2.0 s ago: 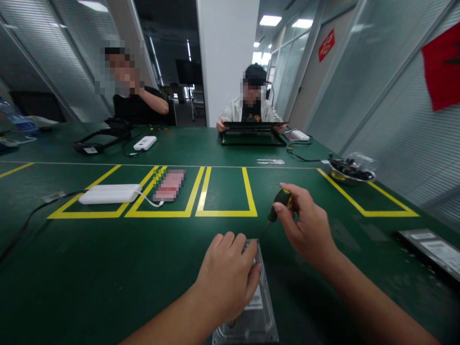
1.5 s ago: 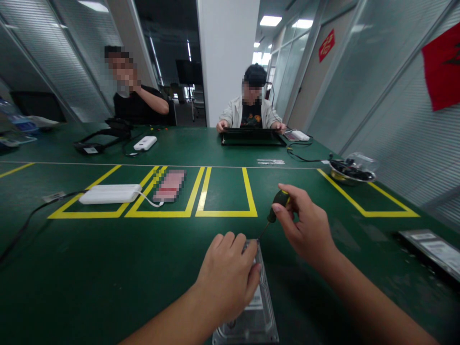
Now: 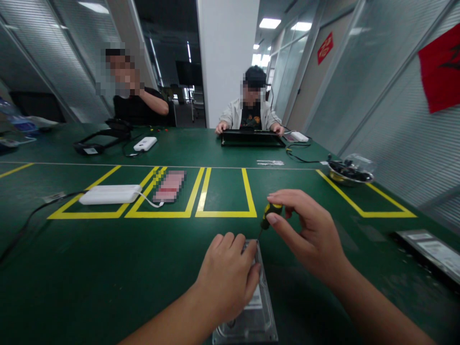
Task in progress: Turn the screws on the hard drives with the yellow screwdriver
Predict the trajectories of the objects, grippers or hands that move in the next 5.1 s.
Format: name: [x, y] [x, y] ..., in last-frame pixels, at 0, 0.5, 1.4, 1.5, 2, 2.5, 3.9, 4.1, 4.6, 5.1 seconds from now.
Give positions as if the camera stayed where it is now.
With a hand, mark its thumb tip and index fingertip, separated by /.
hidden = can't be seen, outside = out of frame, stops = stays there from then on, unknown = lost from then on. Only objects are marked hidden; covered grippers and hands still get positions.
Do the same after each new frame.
left hand: [258, 263]/[257, 247] [258, 263]/[258, 248] [258, 263]/[258, 245] [259, 261]/[258, 245] [256, 243]/[258, 238] stops

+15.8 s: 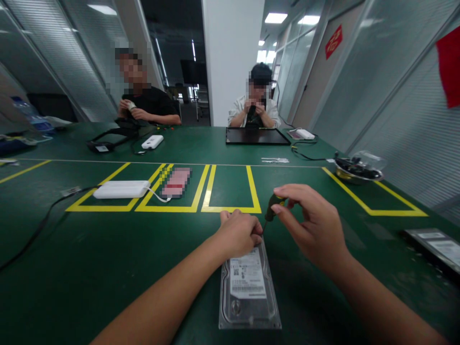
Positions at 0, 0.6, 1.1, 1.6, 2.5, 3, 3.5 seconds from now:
yellow and black screwdriver: [272, 208] [273, 210] [274, 212] [271, 209] [273, 212] [273, 212] [309, 201]
left hand: [259, 238]/[260, 236] [251, 247]/[247, 241] [238, 278]/[236, 277] [237, 277]/[229, 282] stops
right hand: [278, 206]/[274, 196] [278, 207]/[274, 197] [282, 206]/[277, 196] [280, 207]/[273, 196] [281, 206]/[271, 193] [277, 207]/[274, 196] [312, 195]/[314, 179]

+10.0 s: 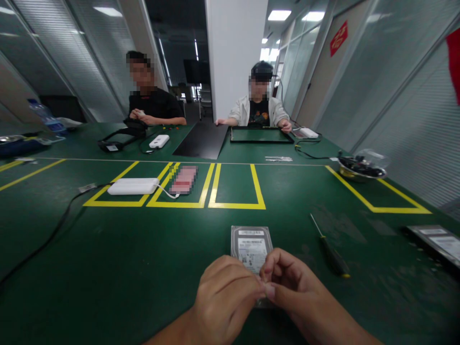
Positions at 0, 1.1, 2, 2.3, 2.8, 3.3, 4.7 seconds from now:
yellow and black screwdriver: [330, 252] [330, 252] [328, 248] [326, 248] [322, 244] [291, 236] [286, 245]
tiny metal screw: [263, 283] [265, 286] hidden hidden hidden hidden [235, 261]
left hand: [257, 288]/[270, 292] [260, 290]/[268, 289] [243, 273]/[249, 273] [244, 276]/[250, 276] [248, 264]/[252, 267] [234, 256]/[237, 258] [232, 260]/[234, 265]
right hand: [266, 291]/[269, 277] [269, 285]/[284, 280] [308, 248]/[306, 245] [322, 253]/[321, 243] [322, 247]/[312, 237] [288, 246]/[279, 228] [289, 251]/[274, 236]

